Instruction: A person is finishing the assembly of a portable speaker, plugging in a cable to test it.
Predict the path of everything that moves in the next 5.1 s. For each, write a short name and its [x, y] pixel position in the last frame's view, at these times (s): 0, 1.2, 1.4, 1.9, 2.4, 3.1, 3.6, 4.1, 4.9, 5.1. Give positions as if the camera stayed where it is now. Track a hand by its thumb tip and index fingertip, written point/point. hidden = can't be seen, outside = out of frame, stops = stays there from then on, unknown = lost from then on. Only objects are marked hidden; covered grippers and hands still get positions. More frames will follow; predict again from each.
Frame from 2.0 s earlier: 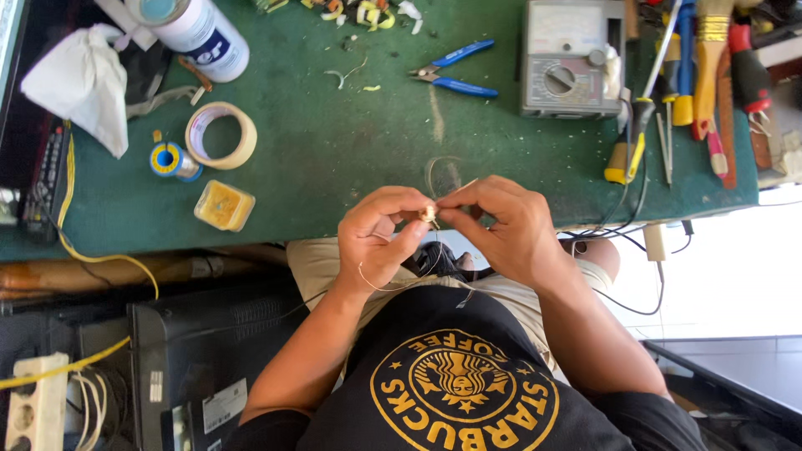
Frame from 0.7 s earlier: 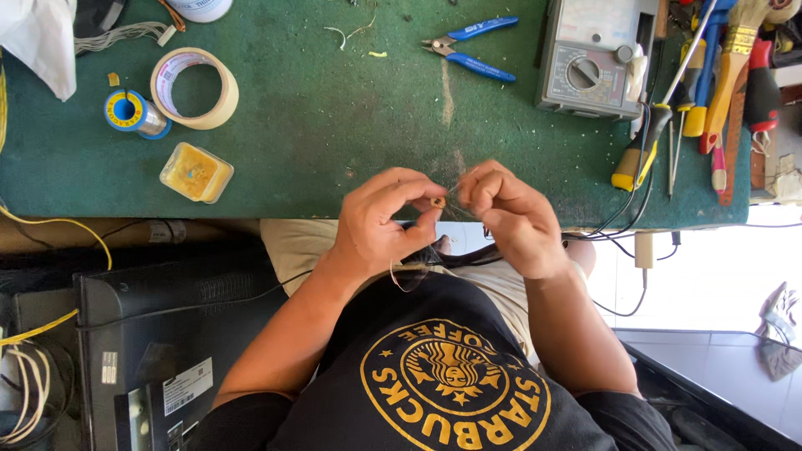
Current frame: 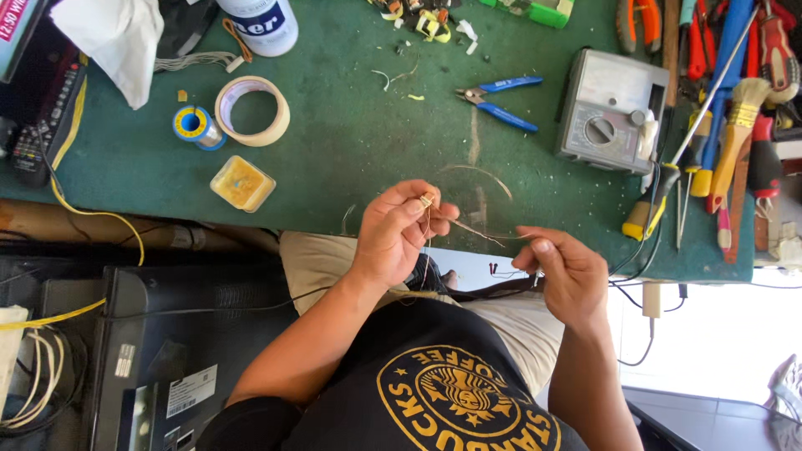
small ring coil wound with copper wire: [426, 200] [476, 247] [479, 248] [478, 239] [447, 216] [428, 191] [474, 212] [474, 228] [478, 228] [462, 219]
left hand: [423, 207]/[429, 195] [479, 257]/[477, 235] [478, 258]/[477, 234] [478, 245]/[479, 227] [446, 222]/[449, 208] [426, 195]/[436, 187] [471, 223]/[472, 203] [468, 239]/[467, 216] [480, 234]/[480, 218] [465, 224]/[464, 211]
right hand: [536, 242]/[525, 229] [484, 249]/[485, 246] [482, 250]/[493, 238] [484, 242]/[486, 229] [566, 286]/[558, 285] [626, 258]/[623, 265] [514, 254]/[515, 251] [485, 229]/[487, 229] [492, 231]/[493, 234] [515, 266]/[509, 271]

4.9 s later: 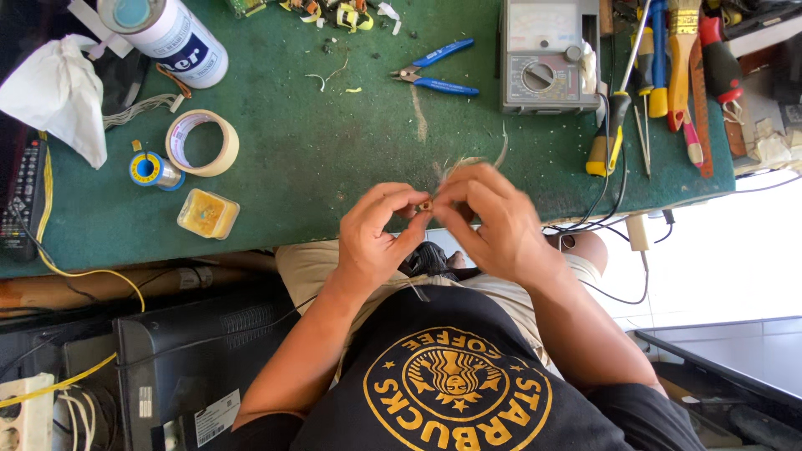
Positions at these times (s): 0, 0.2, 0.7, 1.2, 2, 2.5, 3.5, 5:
small ring coil wound with copper wire: [425, 205] [411, 200] [390, 188] [371, 171] [408, 202] [423, 207] [353, 183] [423, 213]
left hand: [430, 210]/[426, 195] [415, 204]/[410, 192] [391, 191]/[386, 177] [368, 180]/[368, 164] [410, 216]/[401, 191] [421, 217]/[416, 195] [352, 189]/[356, 172] [426, 225]/[420, 203]
right hand: [437, 205]/[439, 207] [464, 234]/[462, 240] [514, 219]/[527, 231] [549, 185]/[537, 181] [429, 205]/[424, 203] [434, 205]/[437, 197] [537, 191]/[534, 182] [437, 208]/[435, 206]

